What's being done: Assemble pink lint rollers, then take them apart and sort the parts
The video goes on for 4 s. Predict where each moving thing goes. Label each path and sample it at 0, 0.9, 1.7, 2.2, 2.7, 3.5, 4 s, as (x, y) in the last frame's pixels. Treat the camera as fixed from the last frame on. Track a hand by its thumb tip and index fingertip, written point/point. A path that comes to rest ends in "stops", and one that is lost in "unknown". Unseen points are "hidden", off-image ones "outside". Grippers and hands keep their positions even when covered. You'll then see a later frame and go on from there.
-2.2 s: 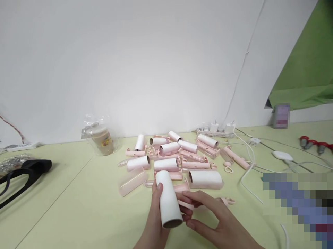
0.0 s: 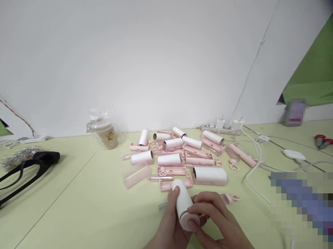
white lint roll: (184, 203) (151, 183) (181, 186) (187, 190) (188, 190) (178, 222) (176, 238)
pink roller core with end cap: (190, 222) (152, 206) (189, 205) (196, 213) hidden hidden hidden
pink roller frame: (176, 183) (170, 186) (197, 190) (202, 193) (202, 191) (189, 232) (189, 248)
left hand: (178, 186)/(193, 202) (154, 169)/(159, 171) (175, 169)/(167, 165) (181, 173)/(172, 167) (184, 174)/(171, 167) outside/(189, 226) outside/(186, 231)
right hand: (197, 220)/(191, 214) (178, 187)/(174, 184) (195, 173)/(183, 169) (200, 174)/(190, 167) (202, 173)/(192, 167) (200, 229)/(192, 224) (205, 246)/(202, 244)

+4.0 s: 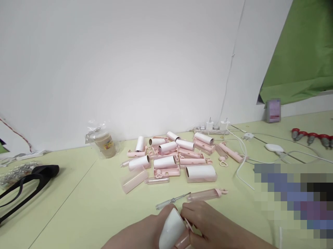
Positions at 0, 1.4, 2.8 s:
white lint roll: (171, 230) (186, 195) outside
pink roller frame: (184, 237) (194, 190) (196, 236)
translucent roller cover: (134, 180) (131, 183) outside
left hand: outside/(180, 222) (123, 187)/(117, 172) outside/(176, 211)
right hand: (198, 235)/(194, 232) (193, 175)/(184, 169) outside/(182, 232)

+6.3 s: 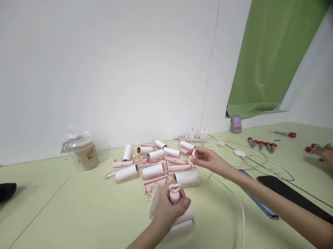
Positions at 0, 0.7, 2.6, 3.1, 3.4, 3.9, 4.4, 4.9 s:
white lint roll: (181, 227) (173, 227) (96, 180) stops
pink roller frame: (183, 217) (173, 218) (94, 174) (97, 173) stops
translucent roller cover: (181, 232) (174, 232) (97, 183) stops
pink handle with heart loop: (175, 196) (172, 199) (89, 160) (92, 159) stops
pink heart loop cap: (194, 156) (203, 187) (208, 193) (206, 184) (205, 178) (203, 171) stops
white lint roll: (187, 178) (187, 178) (187, 178) (187, 178) (189, 177) (188, 206) (185, 195) (203, 179)
translucent roller cover: (189, 184) (189, 184) (189, 184) (189, 184) (191, 183) (188, 216) (183, 202) (183, 193)
left hand: (188, 196)/(182, 201) (173, 190)/(185, 193) (90, 180)/(82, 173) (153, 195)/(158, 186) (183, 189)/(180, 171) (180, 218)/(172, 191) (184, 169)/(179, 181) (175, 179)/(171, 174)
right hand: (190, 159)/(188, 158) (201, 191)/(201, 189) (206, 198)/(205, 197) unknown

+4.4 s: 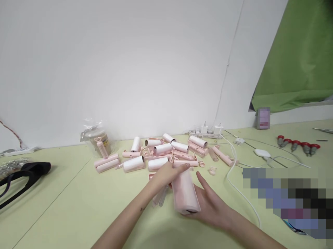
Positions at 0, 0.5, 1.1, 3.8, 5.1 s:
white lint roll: (186, 192) (208, 178) (198, 217) (170, 181) (133, 173)
translucent roller cover: (185, 197) (184, 189) (190, 188) stops
pink roller core with end cap: hidden (198, 177) (188, 223) (171, 199) (135, 187)
left hand: (189, 165)/(183, 176) (178, 174)/(175, 168) (193, 193)/(193, 185) (165, 158)/(173, 167) (129, 162)/(135, 162)
right hand: (195, 171)/(177, 180) (208, 164)/(201, 166) (193, 184)/(184, 212) (170, 203)/(163, 166) (157, 172)/(157, 174)

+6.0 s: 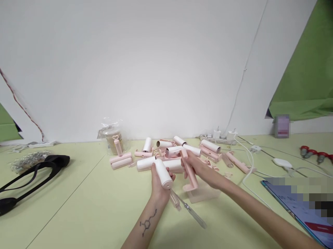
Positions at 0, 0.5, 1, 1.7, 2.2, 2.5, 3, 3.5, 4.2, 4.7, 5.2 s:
white lint roll: (163, 174) (179, 179) (186, 177) (209, 225) (215, 243) (205, 214) (215, 178) (200, 186) (202, 190) (202, 190) (195, 189)
translucent roller cover: (203, 194) (203, 194) (203, 194) (203, 194) (203, 194) (203, 194) (203, 194) (203, 194) (203, 194) (203, 194) (196, 195)
pink roller frame: (189, 172) (187, 183) (190, 184) (213, 240) outside (212, 218) (207, 167) (193, 178) (200, 184) (200, 184) (194, 182)
translucent pink handle: (175, 200) (175, 200) (175, 200) (175, 200) (175, 200) (175, 200) (175, 200) (175, 200) (186, 178) (194, 161) (195, 166)
pink roller core with end cap: (168, 185) (179, 199) hidden hidden hidden hidden hidden hidden hidden hidden hidden
left hand: (156, 162)/(163, 164) (167, 169)/(179, 172) (180, 170)/(170, 164) outside/(200, 209) outside/(209, 228) (202, 244)/(199, 205) (200, 206)/(185, 169) (186, 200)/(183, 181) (158, 168)/(161, 151) (175, 178)/(174, 162) (191, 194)/(188, 180)
right hand: (184, 155)/(179, 159) (183, 167)/(180, 170) (184, 169)/(181, 171) (221, 243)/(209, 236) outside (211, 241)/(201, 220) (205, 173)/(196, 161) (191, 180)/(183, 176) (166, 194)/(167, 187) (190, 164)/(193, 162) (196, 176)/(192, 172)

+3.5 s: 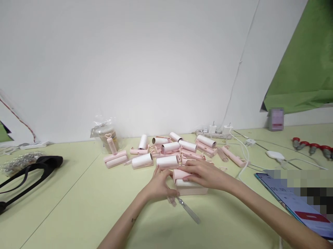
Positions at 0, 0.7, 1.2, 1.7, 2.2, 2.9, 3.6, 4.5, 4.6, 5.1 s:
pink roller frame: (185, 175) (191, 181) (191, 181) (188, 179) (187, 180) (184, 180) (194, 179) stops
translucent pink handle: (172, 200) (181, 174) (186, 158) (188, 164) (186, 163) (189, 166) (196, 166) (193, 166) stops
pink heart loop cap: (157, 185) (157, 185) (157, 185) (157, 185) (157, 185) (174, 170) (193, 154) stops
left hand: (180, 197)/(178, 178) (152, 166)/(155, 149) (170, 175)/(169, 159) (185, 191)/(183, 176) (186, 191)/(181, 177) (180, 194)/(177, 169) (187, 156)/(179, 149) (182, 150)/(198, 166) (183, 150)/(198, 166) (185, 151)/(197, 166)
right hand: (185, 177)/(178, 173) (161, 191)/(162, 184) (184, 160)/(186, 158) (190, 172)/(186, 169) (185, 169)/(189, 168) (182, 168)/(195, 174) (189, 156)/(182, 149) (189, 153)/(193, 162) stops

